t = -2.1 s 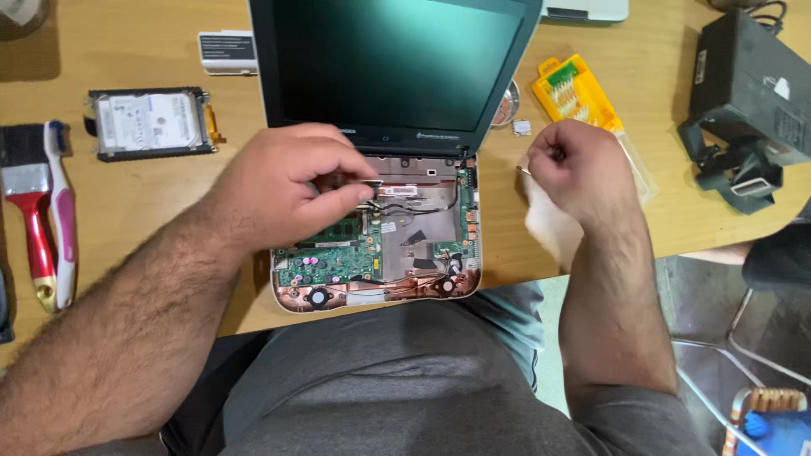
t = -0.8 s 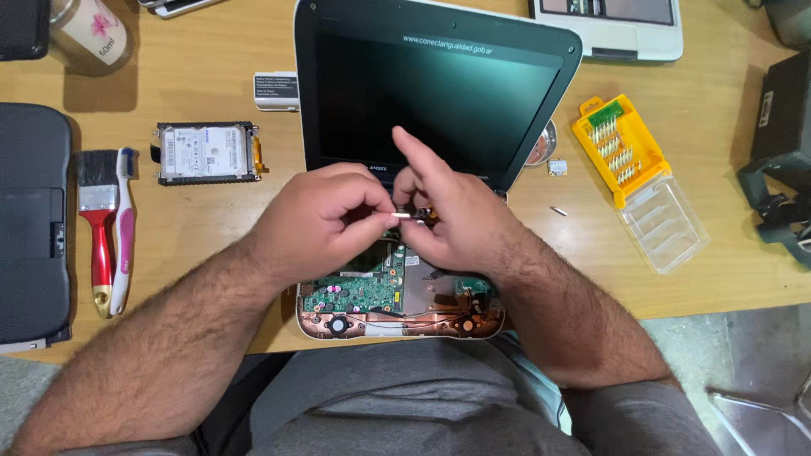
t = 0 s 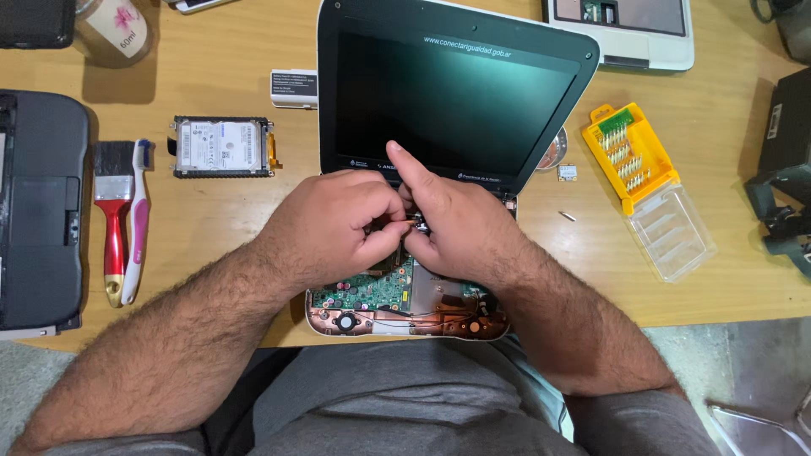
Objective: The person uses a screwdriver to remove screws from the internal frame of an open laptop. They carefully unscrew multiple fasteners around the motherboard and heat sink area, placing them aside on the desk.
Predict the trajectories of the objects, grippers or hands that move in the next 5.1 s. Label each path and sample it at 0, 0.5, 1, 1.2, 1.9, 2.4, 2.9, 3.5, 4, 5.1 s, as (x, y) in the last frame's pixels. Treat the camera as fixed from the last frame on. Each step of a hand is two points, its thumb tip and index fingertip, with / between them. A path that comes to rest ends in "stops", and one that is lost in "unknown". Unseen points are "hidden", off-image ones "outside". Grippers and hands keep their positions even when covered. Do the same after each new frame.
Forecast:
red and orange screwdriver: (428, 227) (432, 223) (437, 219) (435, 222) (433, 222) (430, 222) (463, 222) (391, 226) (382, 238) hidden
black laptop cable: (444, 245) (444, 245) (444, 245) (444, 245) (444, 245) (444, 245) (444, 245) (428, 249) (421, 254) hidden
left hand: (400, 217)/(391, 224) (398, 221)/(383, 229) (402, 208)/(402, 218) (401, 214)/(405, 222) (406, 217)/(410, 222) (420, 218)/(425, 215) (376, 204)/(381, 201) (347, 283)/(389, 263) (365, 281)/(387, 262) (366, 284)/(387, 262)
right hand: (415, 229)/(396, 144) (412, 235)/(384, 156) (422, 227)/(421, 128) (420, 231)/(414, 133) (417, 230)/(411, 136) (411, 230)/(407, 136) (441, 230)/(433, 218) (443, 244)/(429, 239) (434, 248)/(445, 249) (422, 245)/(434, 248)

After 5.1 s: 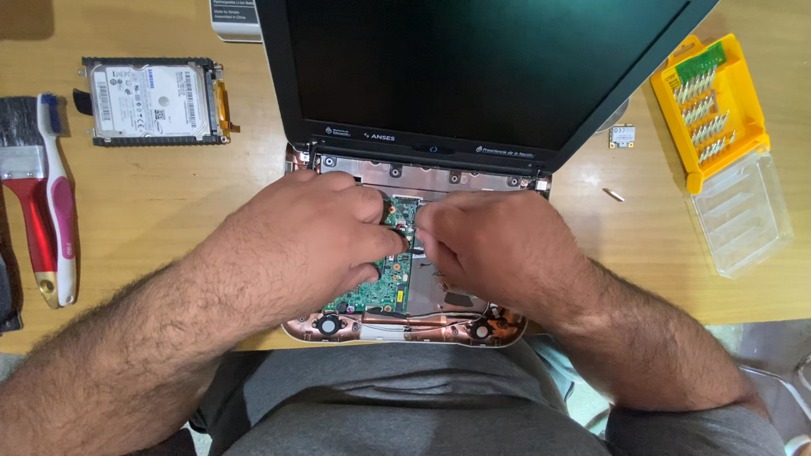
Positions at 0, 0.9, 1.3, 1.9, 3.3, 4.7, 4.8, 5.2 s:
black laptop cable: hidden hidden hidden (419, 215) (421, 224) (406, 230) (404, 231) (411, 229)
left hand: (359, 279)/(385, 253) (362, 281)/(387, 254) (361, 280)/(389, 254) (362, 261)/(362, 236) (326, 247)/(318, 244) (350, 238)/(338, 230) (348, 238)/(334, 238) (354, 237)/(342, 229)
right hand: (428, 236)/(443, 240) (446, 234)/(449, 251) (436, 226)/(448, 245) (441, 224)/(442, 224) (422, 232)/(415, 214) (408, 234)/(399, 226) (410, 234)/(403, 229) (410, 237)/(407, 223)

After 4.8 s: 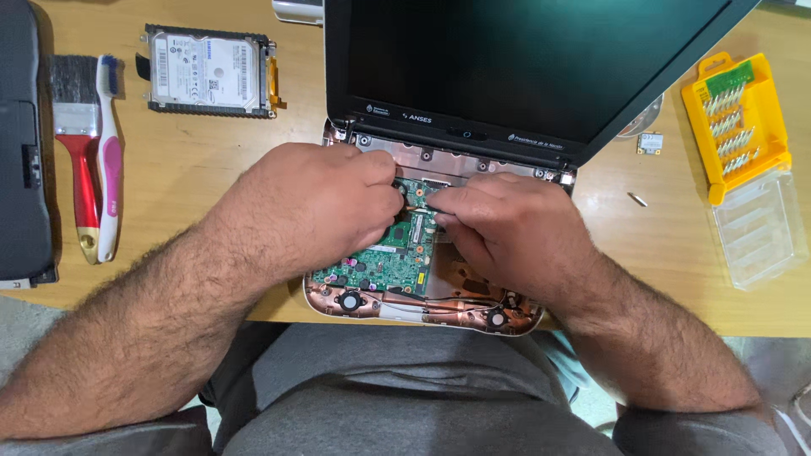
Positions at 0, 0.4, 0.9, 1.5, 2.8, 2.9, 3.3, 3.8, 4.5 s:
silver screwdriver bit: (419, 212) (421, 210) (432, 216) (420, 210) (423, 209) (423, 209) (422, 210) (435, 213) (479, 199)
black laptop cable: (438, 212) (444, 212) (446, 215) (439, 210) (441, 210) (441, 210) (435, 206) (447, 197) (481, 222)
left hand: (379, 217)/(367, 216) (385, 217)/(375, 208) (396, 225)/(392, 211) (385, 217)/(369, 212) (389, 220)/(374, 214) (391, 218)/(373, 214) (390, 221)/(380, 209) (398, 221)/(384, 212) (406, 194)/(401, 182)
right hand: (443, 216)/(437, 211) (440, 221)/(438, 207) (448, 218)/(443, 212) (449, 202)/(452, 224) (450, 211)/(433, 208) (451, 210)/(435, 207) (443, 208)/(438, 208) (450, 203)/(452, 195) (497, 217)/(487, 204)

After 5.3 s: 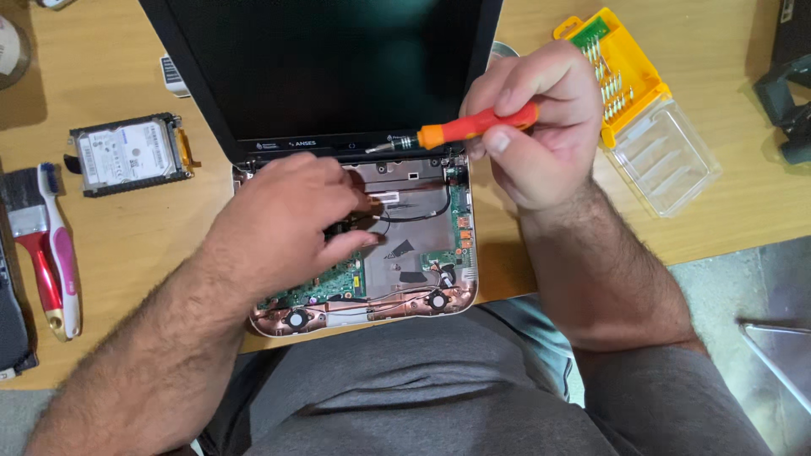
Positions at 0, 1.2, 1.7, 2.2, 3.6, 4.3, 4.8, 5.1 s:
red and orange screwdriver: (464, 128) (469, 116) (521, 175) (540, 253) (478, 311) (519, 299) (530, 287) (521, 287)
silver screwdriver bit: (378, 148) (393, 151) (447, 177) (486, 238) (445, 277) (468, 268) (475, 261) (465, 270)
black laptop cable: (408, 219) (402, 194) (411, 206) stops
left hand: (371, 249)/(361, 213) (344, 193)/(361, 185) (374, 241)/(373, 230) (415, 300)/(406, 285) (422, 273)/(413, 262) (434, 276)/(422, 265) (434, 291)/(420, 288) (430, 286)/(415, 290)
right hand: (484, 127)/(508, 107) (494, 99)/(502, 87) (527, 193)/(570, 167) (534, 258)/(552, 256) (464, 313)/(466, 311) (494, 300)/(503, 294) (505, 287)/(515, 282) (502, 292)/(504, 287)

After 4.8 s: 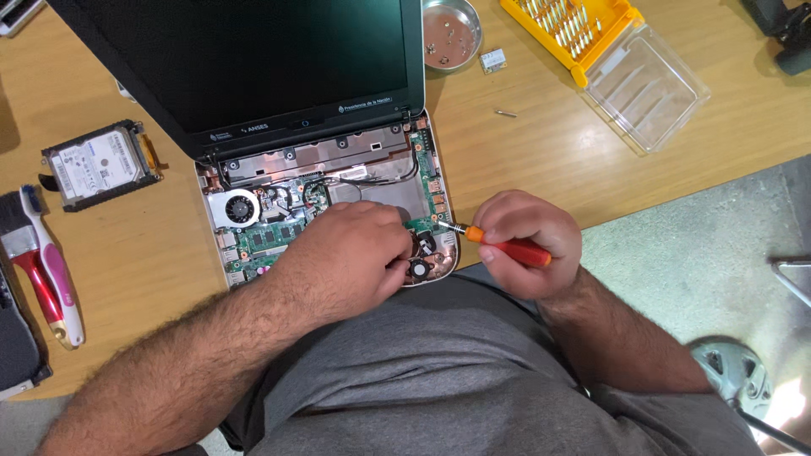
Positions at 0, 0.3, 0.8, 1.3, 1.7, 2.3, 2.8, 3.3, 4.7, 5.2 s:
left hand: (411, 262)/(399, 261) (405, 256)/(391, 262) (418, 258)/(410, 237) (409, 261)/(424, 242) (393, 257)/(413, 253) (403, 270)/(392, 262) (409, 278)/(394, 263) (412, 273)/(393, 261) (406, 270)/(393, 263) (403, 277)/(390, 267)
right hand: (478, 247)/(486, 240) (473, 251)/(475, 246) (467, 249)/(467, 251) (485, 251)/(470, 244) (497, 227)/(464, 217) (457, 226)/(476, 237) (457, 227)/(474, 238) (454, 228)/(457, 231) (446, 230)/(450, 230) (447, 225)/(449, 223)

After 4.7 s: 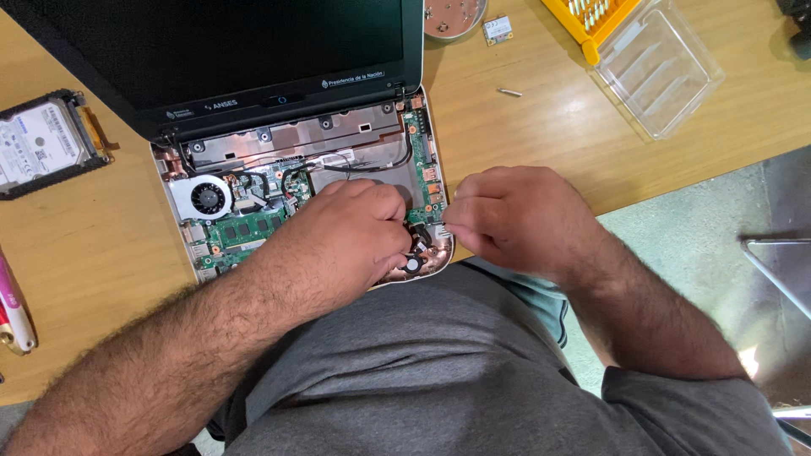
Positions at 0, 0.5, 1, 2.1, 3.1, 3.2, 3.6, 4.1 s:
red and orange screwdriver: hidden hidden (453, 236) (449, 244) (466, 229) (467, 234) (356, 279) hidden
silver screwdriver bit: (436, 224) (436, 220) (419, 245) (425, 260) (442, 243) (442, 249) (315, 290) hidden
left hand: (400, 262)/(387, 255) (397, 270)/(383, 259) (394, 271)/(382, 254) (392, 260)/(377, 260) (216, 246)/(222, 237) (249, 264)/(259, 248) (301, 309)/(290, 301) (281, 308)/(271, 302)
right hand: (446, 221)/(451, 221) (448, 218)/(450, 214) (447, 244)/(425, 232) (420, 241)/(415, 231) (434, 241)/(439, 215) (427, 237)/(441, 226) (343, 292)/(327, 286) (324, 277)/(339, 277)

